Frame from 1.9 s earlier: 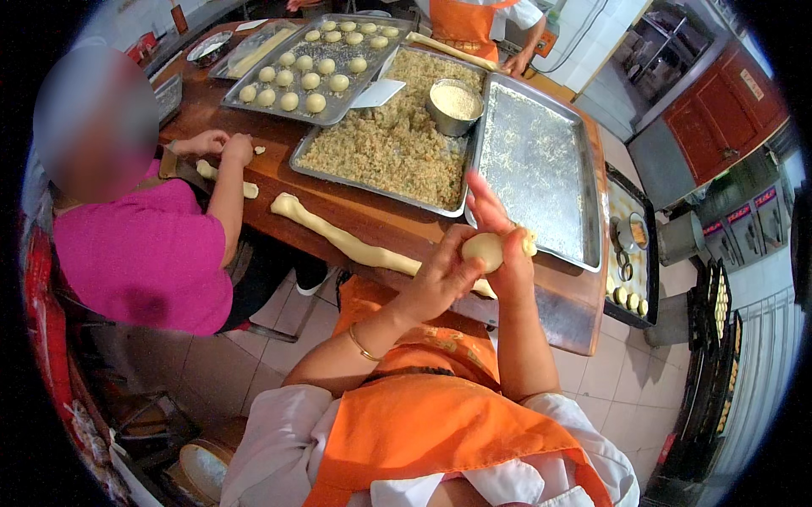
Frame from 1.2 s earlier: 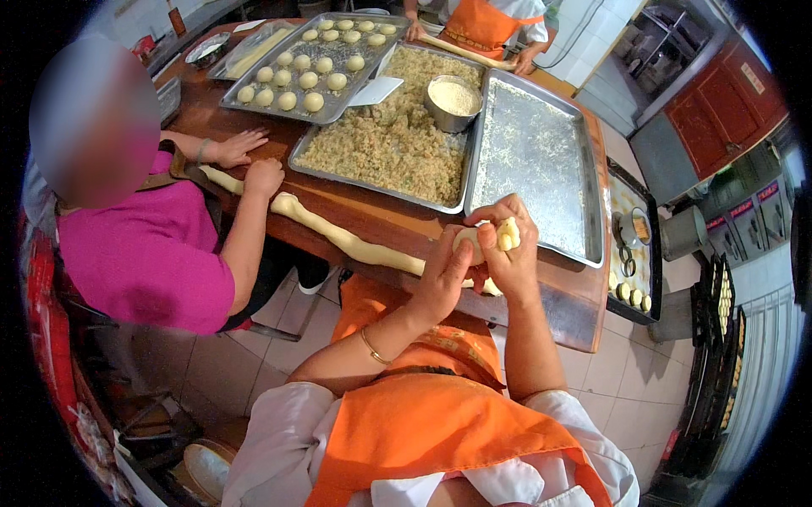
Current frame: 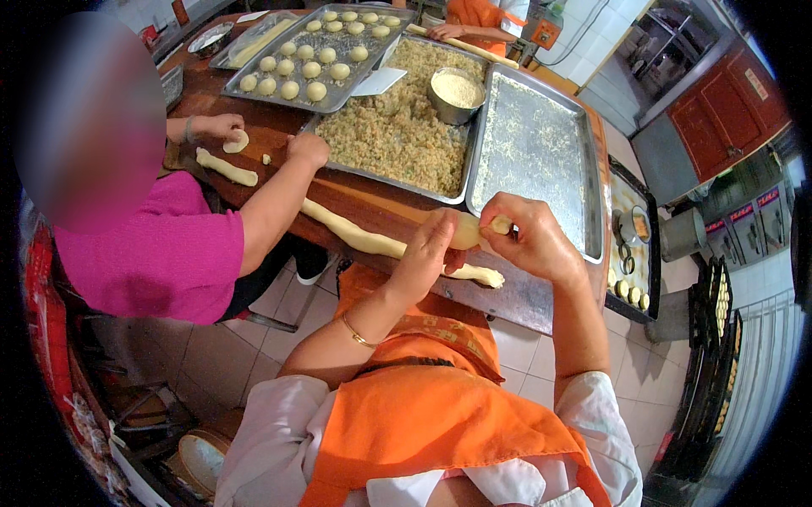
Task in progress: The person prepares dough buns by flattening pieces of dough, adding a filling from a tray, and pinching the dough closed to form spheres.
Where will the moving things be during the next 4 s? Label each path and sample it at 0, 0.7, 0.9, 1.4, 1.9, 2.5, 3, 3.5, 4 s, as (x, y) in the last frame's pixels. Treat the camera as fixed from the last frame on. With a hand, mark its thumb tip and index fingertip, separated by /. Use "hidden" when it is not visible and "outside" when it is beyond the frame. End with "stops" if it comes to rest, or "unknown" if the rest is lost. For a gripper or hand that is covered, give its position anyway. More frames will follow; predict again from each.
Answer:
round filled dough bun: (463, 231) (485, 250) (514, 265) (508, 274) (505, 275) (501, 277) (514, 262) (519, 227) (488, 203)
small dough scrap: hidden (516, 251) (549, 262) (549, 291) stops
left hand: (447, 214)/(470, 227) (497, 275)/(499, 242) (516, 291)/(523, 259) (518, 280)/(524, 261) (532, 274)/(542, 250) (539, 259)/(541, 244) (514, 236)/(522, 252) (474, 229)/(495, 239) (401, 237)/(425, 243)
right hand: (489, 233)/(489, 222) (511, 257)/(511, 247) (538, 265)/(537, 255) (548, 299)/(555, 282) (560, 309)/(563, 298) (559, 312)/(557, 303) (539, 288)/(553, 268) (508, 239)/(522, 210) (487, 212)/(485, 188)

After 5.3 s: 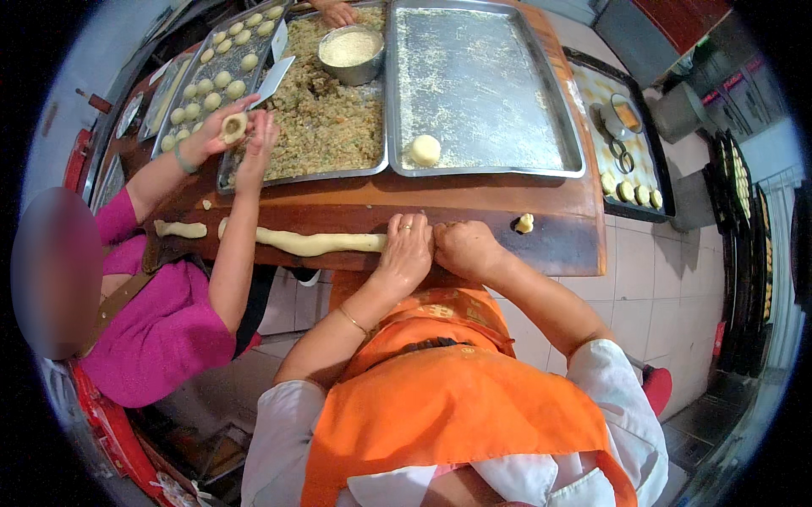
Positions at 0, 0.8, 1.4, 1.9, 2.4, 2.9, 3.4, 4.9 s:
round filled dough bun: hidden (467, 244) (466, 243) (466, 255) (468, 259) (469, 247) (419, 235) (327, 228)
left hand: (427, 237)/(426, 235) (463, 231)/(465, 216) (450, 233)/(457, 224) (500, 219)/(511, 188) (511, 233)/(520, 195) (472, 230)/(486, 207) (405, 224)/(426, 208) (318, 218)/(331, 204)
right hand: (442, 249)/(443, 244) (463, 237)/(466, 229) (473, 244)/(473, 231) (527, 216)/(531, 198) (547, 221)/(551, 204) (544, 231)/(541, 219) (431, 147)/(425, 146) (332, 95)/(341, 121)

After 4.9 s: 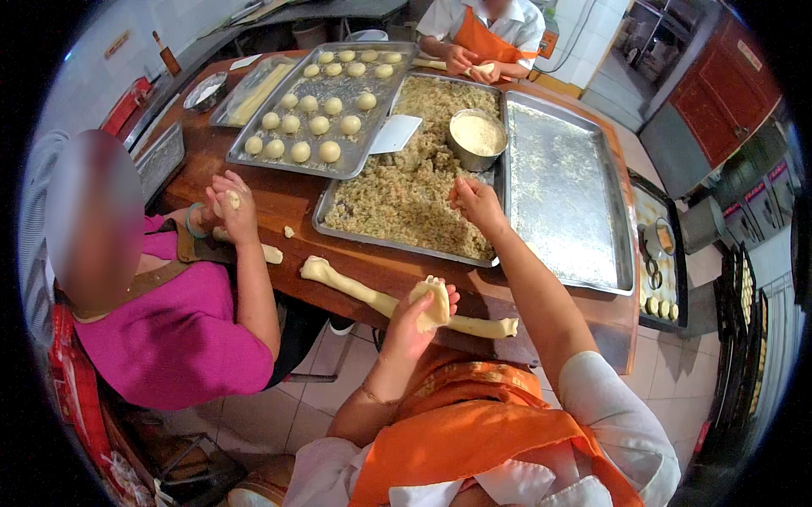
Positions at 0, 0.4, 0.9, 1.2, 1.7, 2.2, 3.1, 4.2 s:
round filled dough bun: (431, 304) (433, 302) (428, 271) (440, 219) (431, 208) (433, 215) (438, 234) (454, 268)
left hand: (427, 293)/(438, 282) (428, 290)/(440, 279) (419, 255)/(432, 247) (421, 203)/(436, 200) (430, 203)/(435, 201) (401, 205)/(425, 189) (409, 207)/(433, 211) (431, 241)/(451, 240)
right hand: (456, 177)/(456, 203) (477, 172)/(456, 180) (478, 174)/(468, 194) (447, 210)/(442, 191) (440, 223)/(439, 205) (443, 222)/(441, 204) (438, 240)/(435, 206) (454, 288)/(459, 227)

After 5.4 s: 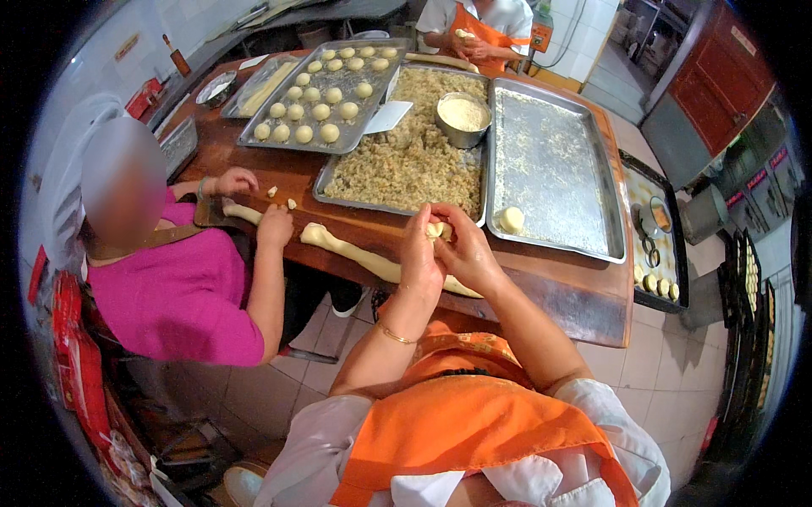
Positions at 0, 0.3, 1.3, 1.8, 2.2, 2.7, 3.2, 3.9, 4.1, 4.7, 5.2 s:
round filled dough bun: (438, 232) (445, 234) (443, 240) (475, 234) (480, 235) (487, 243) (494, 252) stops
left hand: (420, 206)/(432, 216) (421, 207)/(444, 214) (420, 213)/(444, 208) (443, 225)/(473, 216) (454, 230)/(479, 218) (459, 236)/(490, 236) (470, 246)/(493, 238) (480, 255)/(490, 224) (477, 252)/(485, 226) (486, 253)/(492, 227) (489, 261)/(490, 233)
right hand: (436, 243)/(433, 211) (444, 236)/(438, 199) (438, 265)/(431, 211) (455, 234)/(455, 200) (466, 231)/(459, 193) (481, 232)/(450, 216) (505, 230)/(454, 219) (506, 235)/(457, 218) (505, 242)/(453, 221) (513, 227)/(460, 231) (523, 214)/(461, 225)

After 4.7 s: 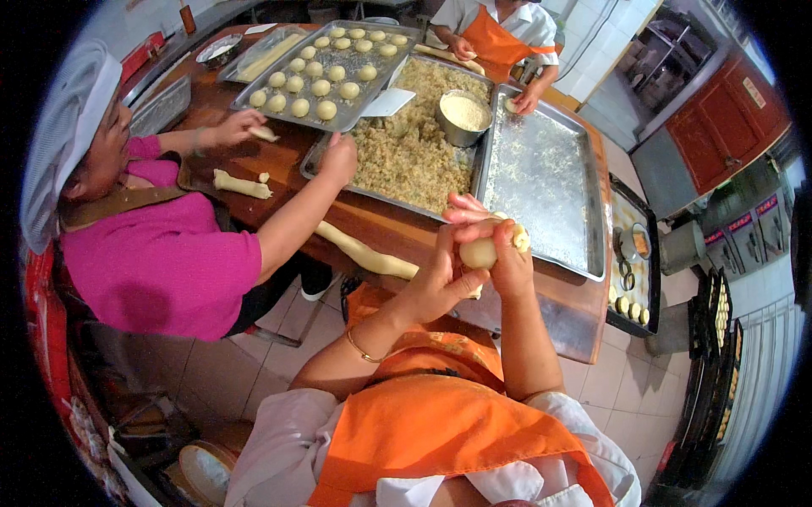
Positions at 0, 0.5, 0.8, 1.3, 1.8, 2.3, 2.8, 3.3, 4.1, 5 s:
round filled dough bun: (478, 252) (481, 251) (478, 252) (460, 246) (451, 236) (448, 236) (492, 263) (506, 296) hidden (506, 287)
small dough scrap: hidden hidden hidden hidden hidden (482, 230) (512, 259) (545, 292) (532, 304) (532, 304)
left hand: (477, 252)/(483, 227) (477, 261)/(478, 234) (482, 266)/(475, 228) (446, 234)/(463, 232) (433, 223)/(455, 217) (428, 221)/(451, 227) (488, 247)/(502, 247) (508, 307)/(518, 287) (525, 282)/(529, 261) (494, 259)/(506, 268)
right hand: (508, 230)/(451, 227) (519, 218)/(454, 221) (512, 219)/(455, 236) (468, 226)/(472, 230) (479, 235)/(480, 226) (474, 240)/(475, 229) (507, 262)/(508, 256) (538, 297)/(540, 283) (548, 313)/(551, 305) (508, 302)/(529, 269)

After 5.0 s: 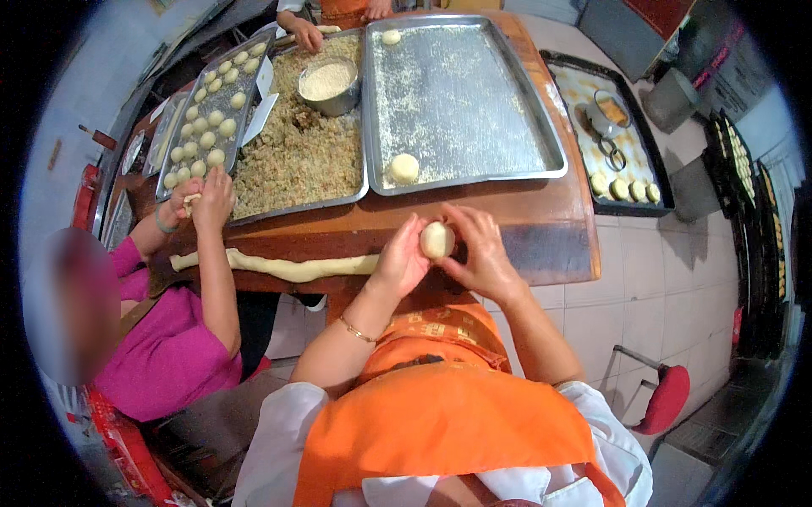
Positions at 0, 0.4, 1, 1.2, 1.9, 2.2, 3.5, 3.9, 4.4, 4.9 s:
round filled dough bun: (436, 240) (437, 197) (451, 164) stops
small dough scrap: (484, 242) (484, 242) (484, 242) (484, 242) (484, 242) (484, 242) (458, 250) hidden hidden hidden
left hand: (411, 214)/(439, 214) (385, 214)/(418, 210) (329, 256)/(353, 251) (370, 269)/(364, 251) (376, 271)/(378, 257) (379, 262)/(380, 259) (419, 253)/(419, 242) (444, 226)/(451, 201) (469, 241)/(476, 200) (469, 251)/(471, 212)
right hand: (446, 255)/(450, 210) (440, 214)/(437, 179) (451, 175)/(446, 152) (447, 162)/(441, 143) (386, 276)/(391, 263) (394, 271)/(401, 267) (463, 253)/(464, 242) (464, 230)/(461, 209) (498, 225)/(497, 209) (491, 244)/(485, 235)

